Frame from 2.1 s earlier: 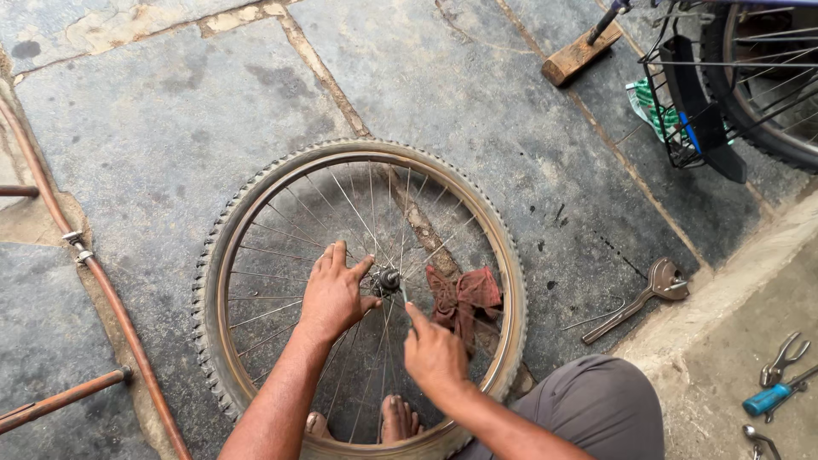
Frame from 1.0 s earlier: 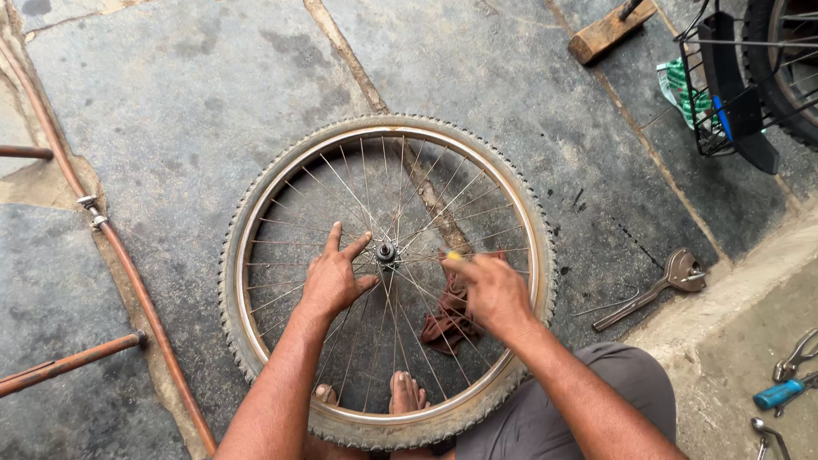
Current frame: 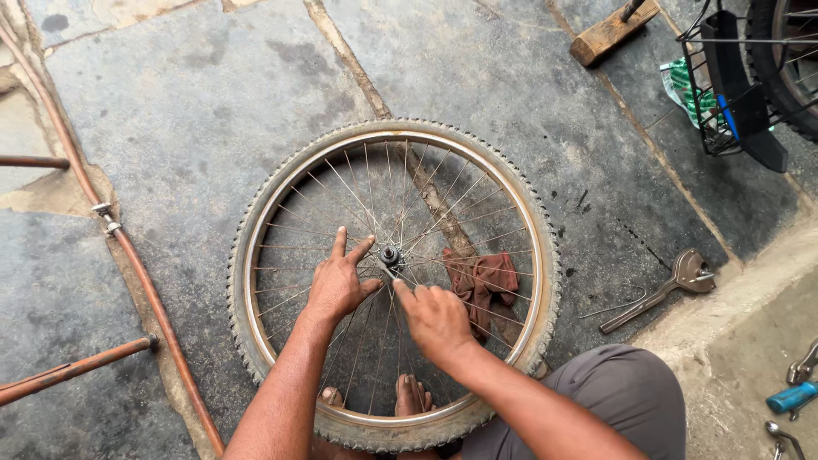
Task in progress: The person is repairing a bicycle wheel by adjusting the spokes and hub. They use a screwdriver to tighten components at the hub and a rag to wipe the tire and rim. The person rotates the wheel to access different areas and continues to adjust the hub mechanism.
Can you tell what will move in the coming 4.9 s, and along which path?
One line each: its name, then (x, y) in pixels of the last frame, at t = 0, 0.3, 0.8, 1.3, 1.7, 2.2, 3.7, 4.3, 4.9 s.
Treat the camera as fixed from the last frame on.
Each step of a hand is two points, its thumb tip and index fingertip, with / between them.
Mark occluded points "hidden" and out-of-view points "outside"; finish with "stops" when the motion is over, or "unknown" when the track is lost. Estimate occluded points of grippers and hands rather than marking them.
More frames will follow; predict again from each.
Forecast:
bicycle wheel with knobby tire: (391, 271) (393, 270) (381, 277) (385, 238) (415, 178) (399, 270) (403, 252) (399, 249) (395, 240)
green and yellow toothbrush-like tool: (394, 279) (390, 291) (551, 262) (617, 249) (508, 271) (434, 309) (421, 265) (420, 257) (414, 246)
left hand: (382, 287)/(370, 237) (382, 280)/(354, 233) (366, 282)/(356, 240) (359, 250)/(363, 198) (433, 217)/(422, 162) (253, 295)/(224, 268) (404, 244)/(390, 201) (409, 246)/(398, 215) (403, 240)/(395, 185)
right hand: (413, 307)/(397, 282) (393, 310)/(391, 277) (543, 293)/(557, 271) (618, 270)/(603, 258) (513, 296)/(500, 286) (442, 328)/(444, 319) (426, 280)/(425, 254) (424, 273)/(421, 246) (424, 271)/(420, 247)

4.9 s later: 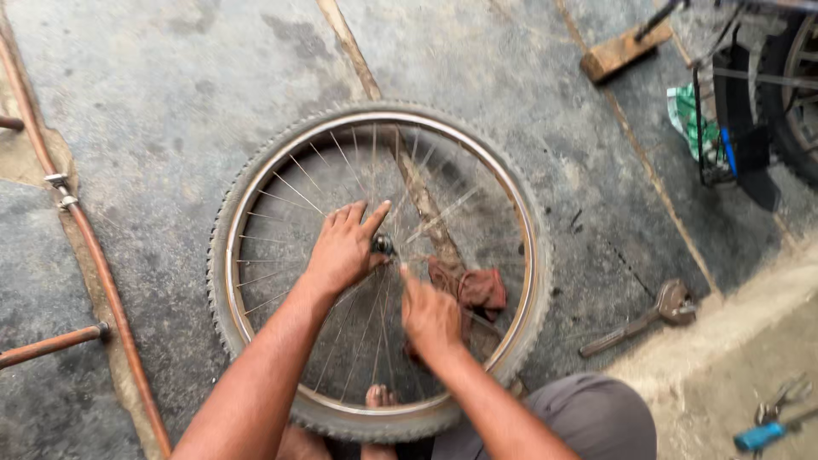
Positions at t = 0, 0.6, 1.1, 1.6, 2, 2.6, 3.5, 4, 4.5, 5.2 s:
green and yellow toothbrush-like tool: (401, 264) (409, 253) (409, 267) (410, 241) (411, 262) (413, 250) (408, 249) (412, 271) (410, 260) (406, 279)
left hand: (390, 259)/(387, 202) (399, 259)/(381, 219) (395, 255)/(370, 234) (399, 261)/(388, 219) (399, 262)/(386, 220) (400, 255)/(377, 219) (394, 265)/(387, 221) (399, 262)/(378, 222) (402, 264)/(375, 234) (394, 257)/(366, 238)
right hand: (409, 291)/(407, 265) (414, 284)/(412, 260) (414, 285)/(413, 255) (415, 287)/(414, 261) (417, 293)/(419, 260) (416, 279)/(415, 250) (416, 294)/(414, 264) (417, 294)/(416, 262) (415, 292)/(415, 264) (409, 299)/(408, 269)

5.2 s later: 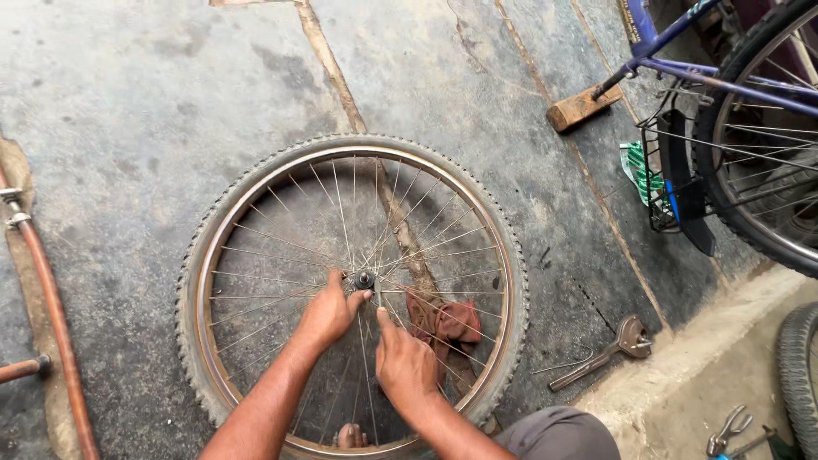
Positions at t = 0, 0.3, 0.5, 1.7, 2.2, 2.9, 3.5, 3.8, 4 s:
bicycle wheel with knobby tire: (359, 289) (362, 289) (358, 278) (373, 267) (366, 270) (370, 282) stops
green and yellow toothbrush-like tool: (380, 304) (384, 301) (383, 335) (391, 285) (387, 277) (380, 301) (380, 301) (374, 298) (382, 320)
left hand: (368, 281)/(339, 259) (364, 295)/(343, 261) (358, 290)/(337, 255) (353, 277)/(354, 235) (328, 271)/(348, 236) (320, 285)/(345, 244) (327, 285)/(346, 248) (325, 284)/(347, 249) (322, 277)/(347, 247)
right hand: (381, 325)/(383, 294) (389, 336)/(389, 305) (391, 361)/(396, 345) (404, 315)/(394, 286) (397, 316)/(391, 289) (403, 331)/(383, 307) (399, 333)/(384, 304) (393, 332)/(380, 302) (400, 339)/(393, 317)

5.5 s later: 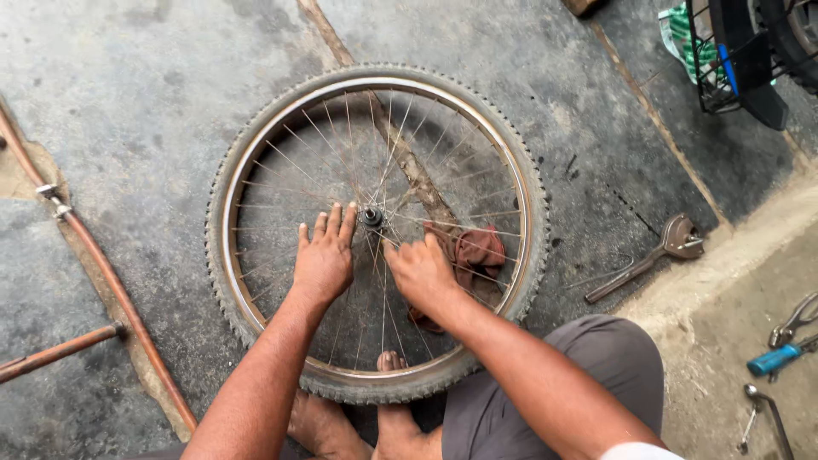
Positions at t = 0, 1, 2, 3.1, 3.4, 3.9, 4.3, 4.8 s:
green and yellow toothbrush-like tool: (385, 243) (386, 241) (400, 244) (391, 239) (396, 246) (396, 230) (396, 231) (410, 262)
left hand: (341, 251)/(350, 206) (343, 252)/(353, 205) (359, 247)/(361, 190) (364, 249)/(360, 187) (365, 250)/(361, 189) (367, 247)/(364, 184) (365, 246)/(365, 186) (354, 247)/(374, 190)
right hand: (400, 277)/(390, 253) (391, 269)/(387, 248) (414, 261)/(397, 244) (416, 265)/(397, 249) (415, 262)/(396, 245) (414, 257)/(404, 238) (408, 253)/(400, 233) (430, 293)/(421, 272)

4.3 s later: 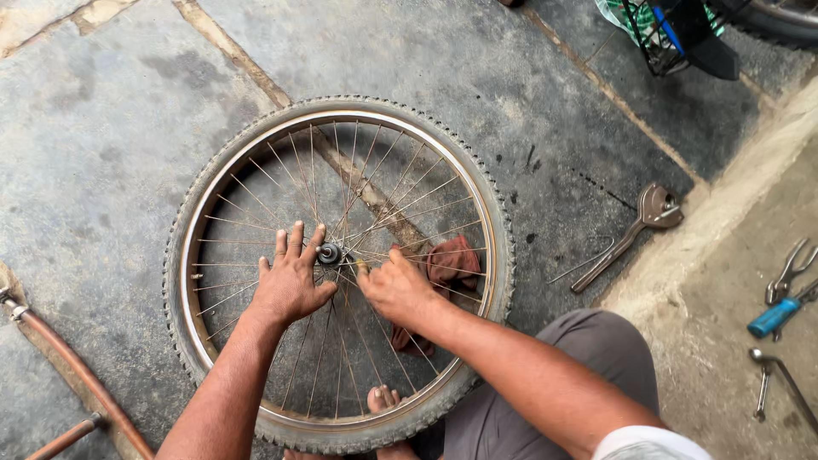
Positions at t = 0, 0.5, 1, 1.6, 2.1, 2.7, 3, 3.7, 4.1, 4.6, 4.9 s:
bicycle wheel with knobby tire: (332, 264) (327, 267) (326, 262) (326, 261) (327, 251) (327, 255) (328, 254) (329, 265) (312, 290) outside outside
green and yellow toothbrush-like tool: (359, 263) (376, 294) (364, 268) (355, 264) (359, 254) (360, 268) (354, 262) (426, 277) (483, 261) (555, 328) (599, 326)
left hand: (331, 284)/(320, 223) (320, 288)/(328, 225) (309, 268)/(310, 224) (303, 268)/(312, 219) (306, 266)/(310, 217) (302, 265)/(308, 221) (301, 270)/(309, 221) (343, 318)/(337, 309) (391, 440)/(399, 394) unknown
right hand: (375, 284)/(364, 264) (402, 323)/(389, 302) (383, 286)/(366, 269) (381, 288)/(368, 262) (385, 282)/(372, 262) (368, 282)/(356, 264) (372, 284)/(360, 265) (459, 301)/(449, 284) (490, 288)/(488, 262) (564, 332)/(560, 307) (590, 349)/(586, 299)

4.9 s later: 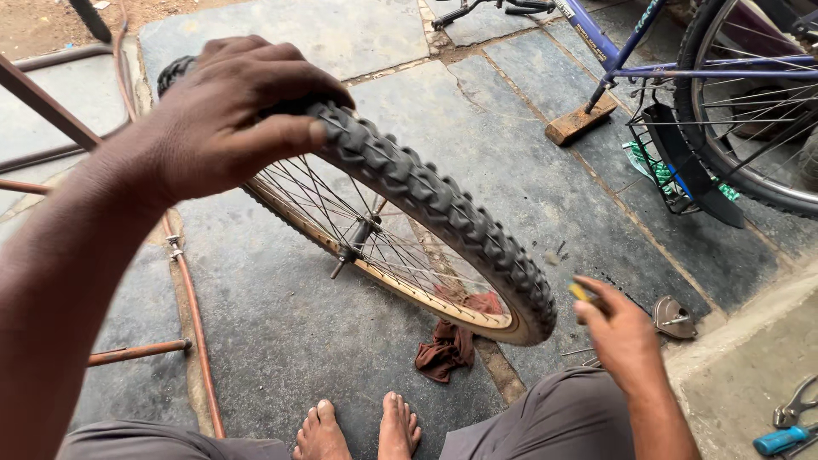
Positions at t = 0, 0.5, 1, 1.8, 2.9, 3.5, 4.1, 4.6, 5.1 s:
bicycle wheel with knobby tire: (362, 220) (414, 240) (408, 237) (408, 247) (320, 193) (350, 207) (361, 197) stops
green and yellow toothbrush-like tool: (583, 294) (461, 293) (459, 298) hidden (494, 325) (561, 371) (383, 241) (382, 228) (387, 235)
left hand: (325, 140)/(338, 98) (545, 211)/(480, 188) (517, 206)/(456, 194) (530, 228)/(472, 216) (463, 279)/(400, 254) (429, 32)/(393, 68) (415, 42)/(386, 69) (411, 43)/(382, 66) (401, 30)/(371, 62)
right hand: (575, 305)/(576, 280) (467, 300)/(461, 291) (453, 299)/(452, 269) (451, 298)/(455, 291) (492, 315)/(489, 316) (554, 372)/(557, 346) (394, 254)/(379, 235) (397, 242)/(383, 225) (402, 246)/(388, 226)

